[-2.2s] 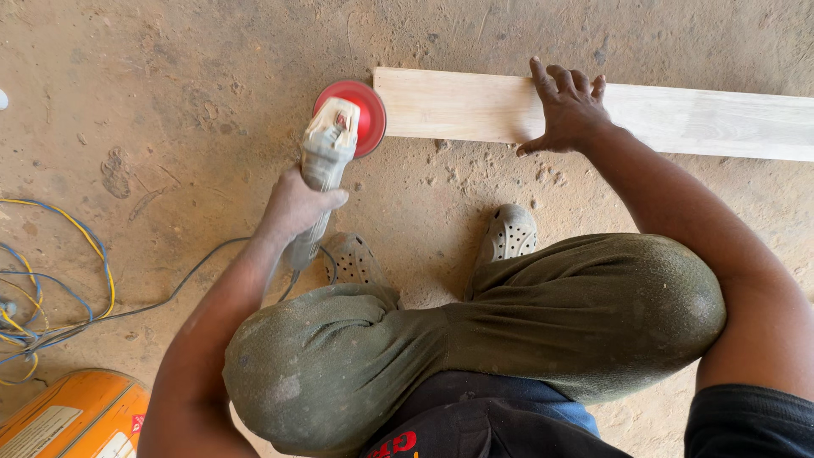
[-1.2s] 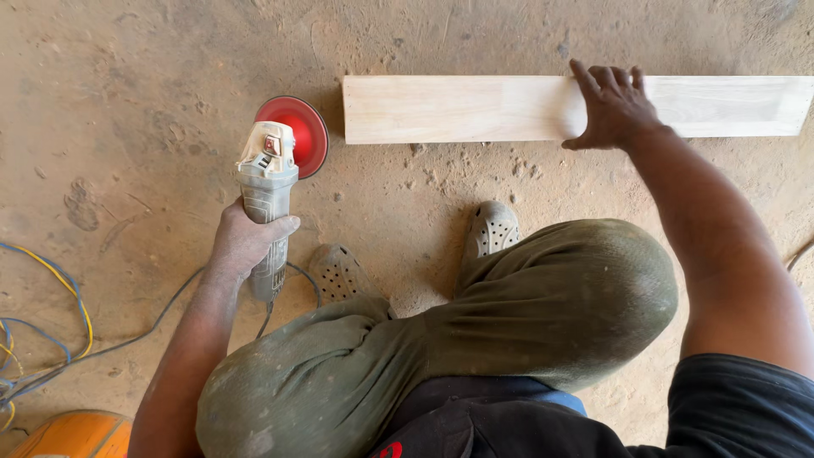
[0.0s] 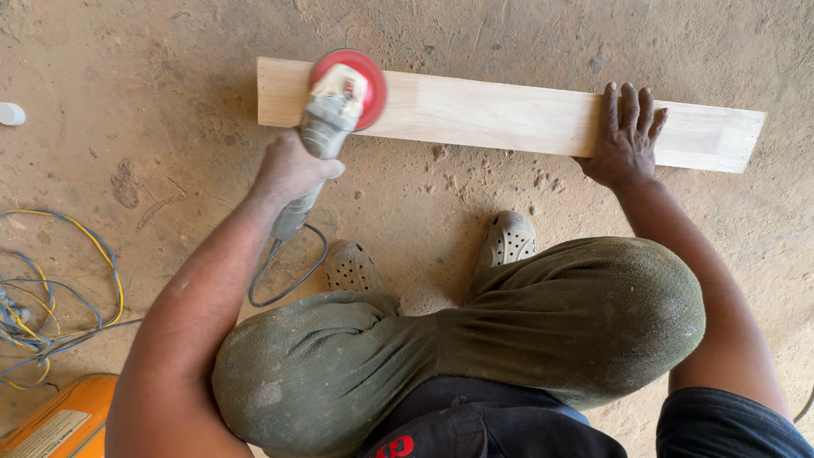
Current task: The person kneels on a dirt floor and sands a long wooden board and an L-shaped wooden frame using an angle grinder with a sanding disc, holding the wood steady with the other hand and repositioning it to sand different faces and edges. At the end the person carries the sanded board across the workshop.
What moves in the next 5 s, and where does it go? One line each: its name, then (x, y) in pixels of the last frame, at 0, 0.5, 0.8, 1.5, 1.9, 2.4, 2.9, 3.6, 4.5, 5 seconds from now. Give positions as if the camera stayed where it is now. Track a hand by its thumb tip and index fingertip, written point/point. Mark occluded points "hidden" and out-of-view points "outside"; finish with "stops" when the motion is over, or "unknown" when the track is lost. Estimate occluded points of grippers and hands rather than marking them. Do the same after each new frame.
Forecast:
grey angle grinder with red sanding disc: (324, 131) (288, 122) (250, 142) (301, 155) (213, 169) (226, 129) (233, 72) (230, 129) (342, 117) (264, 89)
long pale wooden board with short end pieces: (511, 117) (518, 118) (519, 119) (520, 116) (510, 96) (498, 109) (496, 111) (500, 113) (495, 112) (502, 117)
left hand: (340, 173)/(322, 151) (309, 160)/(292, 138) (278, 181)/(258, 162) (318, 197)/(300, 174) (251, 193)/(234, 181) (254, 160)/(235, 144) (262, 109)/(238, 91) (257, 160)/(237, 145) (352, 159)/(334, 128) (287, 127)/(269, 105)
right hand: (573, 154)/(617, 85) (579, 152)/(617, 84) (589, 156)/(616, 85) (604, 152)/(626, 80) (627, 144)/(605, 90) (549, 147)/(561, 133) (544, 148)/(555, 136) (544, 148)/(558, 136) (540, 148)/(550, 138) (536, 148)/(546, 137)

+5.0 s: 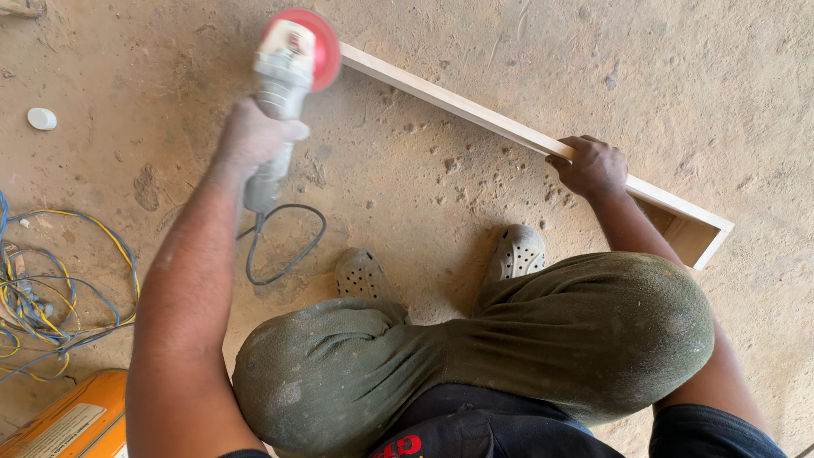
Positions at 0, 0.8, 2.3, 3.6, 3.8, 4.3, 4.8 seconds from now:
grey angle grinder with red sanding disc: (282, 98) (292, 101) (432, 136) (522, 148) (538, 152) (488, 135) (353, 109)
long pale wooden board with short end pieces: (515, 130) (492, 127) (391, 71) (384, 77) stops
left hand: (303, 136)/(286, 114) (308, 139)/(291, 123) (423, 182)/(412, 145) (503, 189)/(495, 147) (522, 193)/(511, 149) (473, 177)/(464, 138) (358, 151)/(343, 125)
right hand: (548, 159)/(559, 149) (660, 259)/(673, 259) (579, 195)/(581, 197) (556, 248)/(573, 235) (560, 254)/(575, 242) (568, 249)/(584, 239) (600, 182)/(637, 169)

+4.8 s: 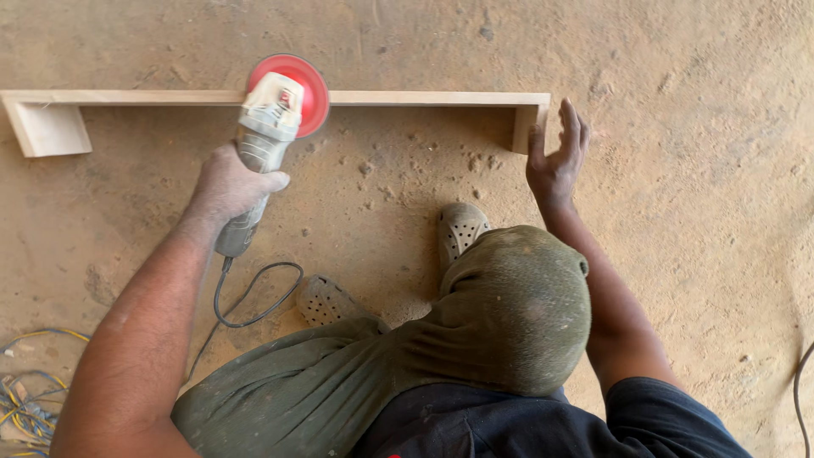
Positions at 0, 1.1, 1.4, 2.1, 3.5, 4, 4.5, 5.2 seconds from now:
grey angle grinder with red sanding disc: (263, 144) (208, 181) (205, 180) (160, 173) (167, 129) (148, 187) (143, 182) (163, 172)
long pale wooden board with short end pieces: (277, 99) (357, 111) (361, 111) (417, 125) (419, 128) (414, 123) (429, 90) (432, 93)
left hand: (282, 182)/(262, 161) (239, 203)/(223, 194) (238, 201)/(224, 195) (202, 196)/(181, 186) (208, 153)/(187, 145) (187, 199)/(171, 197) (183, 191)/(170, 186) (203, 189)/(186, 180)
right hand: (536, 128)/(567, 103) (507, 114)/(527, 116) (466, 165)/(481, 98) (516, 180)/(528, 112) (496, 176)/(505, 112) (487, 181)/(499, 105) (529, 125)/(511, 98) (508, 81)/(523, 89)

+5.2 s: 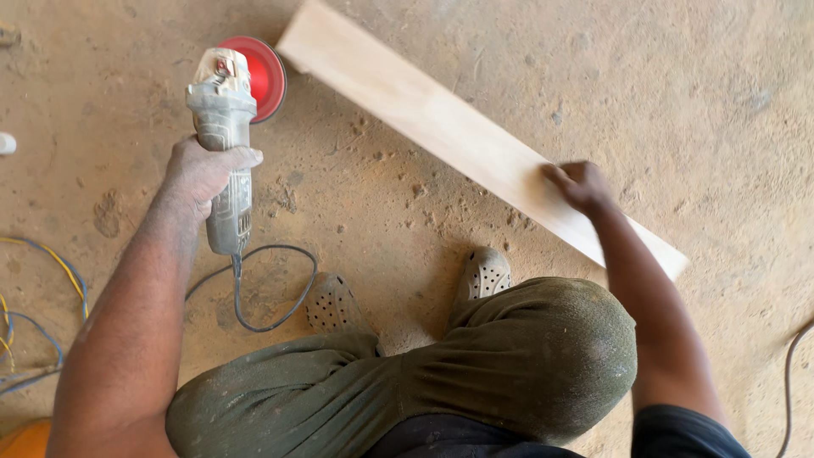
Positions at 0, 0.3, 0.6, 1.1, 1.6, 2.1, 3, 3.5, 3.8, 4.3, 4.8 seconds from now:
grey angle grinder with red sanding disc: (226, 131) (276, 135) (318, 133) (339, 127) (231, 84) (330, 153) (290, 131) (384, 169) (418, 182) (364, 166) (436, 177)
long pale wooden board with short end pieces: (483, 150) (427, 125) (426, 127) (425, 127) (426, 128) (425, 122) (355, 79) (356, 64) stops
left hand: (257, 159)/(241, 146) (299, 167)/(286, 153) (330, 170)/(317, 152) (346, 163)/(326, 138) (263, 118)/(245, 106) (333, 189)/(316, 162) (301, 167)/(285, 146) (377, 211)/(365, 179) (402, 220)/(396, 183) (362, 206)/(354, 176) (422, 220)/(408, 180)
right hand: (543, 164)/(550, 176) (490, 150)/(504, 127) (593, 205)/(639, 200) (619, 242)/(607, 248) (619, 243)/(609, 247) (627, 239)/(610, 251) (558, 196)/(537, 199) (557, 206)/(522, 196) (563, 229)/(539, 220) (569, 279)/(566, 274) (548, 256)/(548, 251)

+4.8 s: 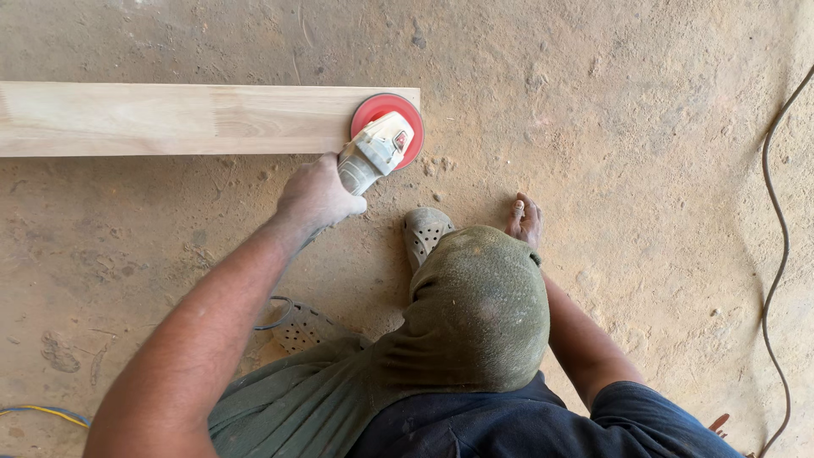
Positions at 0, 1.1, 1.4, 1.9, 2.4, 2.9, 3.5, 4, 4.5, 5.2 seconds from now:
grey angle grinder with red sanding disc: (360, 165) (322, 147) (229, 143) (286, 176) (209, 170) (182, 167) (283, 162) (169, 148) (146, 149) (279, 171)
long pale wooden board with short end pieces: (140, 120) (140, 120) (140, 120) (140, 120) (140, 120) (168, 105) (168, 101) (167, 97) (188, 108) (248, 114)
left hand: (359, 213)/(335, 177) (335, 187)/(314, 157) (252, 179)/(234, 161) (297, 215)/(279, 190) (238, 202)/(217, 185) (220, 200)/(199, 183) (299, 200)/(275, 172) (204, 177)/(183, 159) (185, 170)/(165, 156) (294, 208)/(273, 181)
right hand: (516, 196)/(517, 190) (524, 217)/(531, 210) (520, 206)/(531, 198) (516, 192)/(531, 180) (454, 165)/(481, 126) (464, 136)/(493, 101) (473, 142)/(497, 107) (477, 142)/(502, 108) (525, 147)/(536, 119) (564, 171)/(588, 144)

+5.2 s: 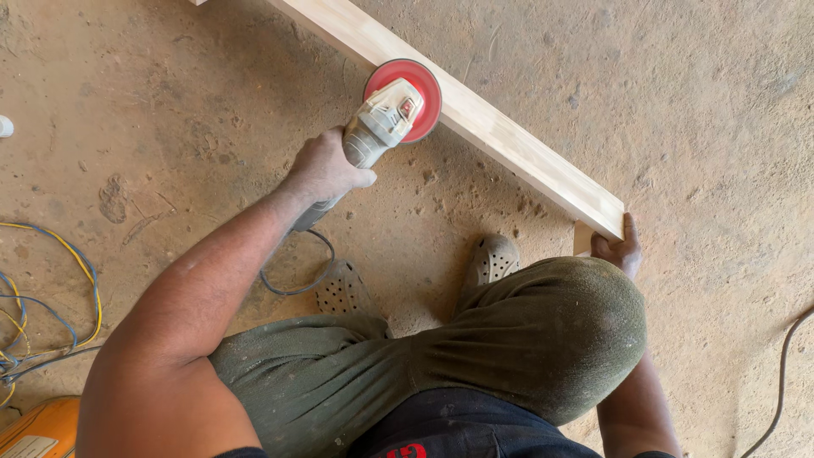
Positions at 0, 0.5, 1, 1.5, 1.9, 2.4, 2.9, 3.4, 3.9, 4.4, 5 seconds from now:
grey angle grinder with red sanding disc: (366, 140) (265, 75) (196, 32) (329, 102) (392, 134) (330, 104) (426, 125) (497, 156) (425, 114) (285, 56) (415, 116)
long pale wooden board with short end pieces: (413, 79) (415, 80) (416, 78) (416, 77) (415, 74) (406, 33) (402, 32) (408, 35) (412, 43) (398, 32) (428, 20)
left hand: (368, 180)/(354, 146) (290, 112)/(272, 87) (231, 55)/(209, 38) (341, 147)/(324, 115) (388, 178)/(376, 142) (344, 152)/(326, 123) (420, 167)/(410, 139) (483, 189)/(475, 155) (423, 153)/(413, 133) (308, 95)/(294, 82) (414, 159)/(402, 124)
right hand: (604, 232)/(633, 215) (606, 234)/(635, 219) (613, 235)/(641, 219) (609, 231)/(636, 213) (600, 231)/(623, 220) (553, 201)/(553, 200) (510, 205)/(510, 211) (507, 208)/(516, 198) (507, 210)/(515, 201) (503, 215)/(516, 210) (544, 187)/(540, 200)

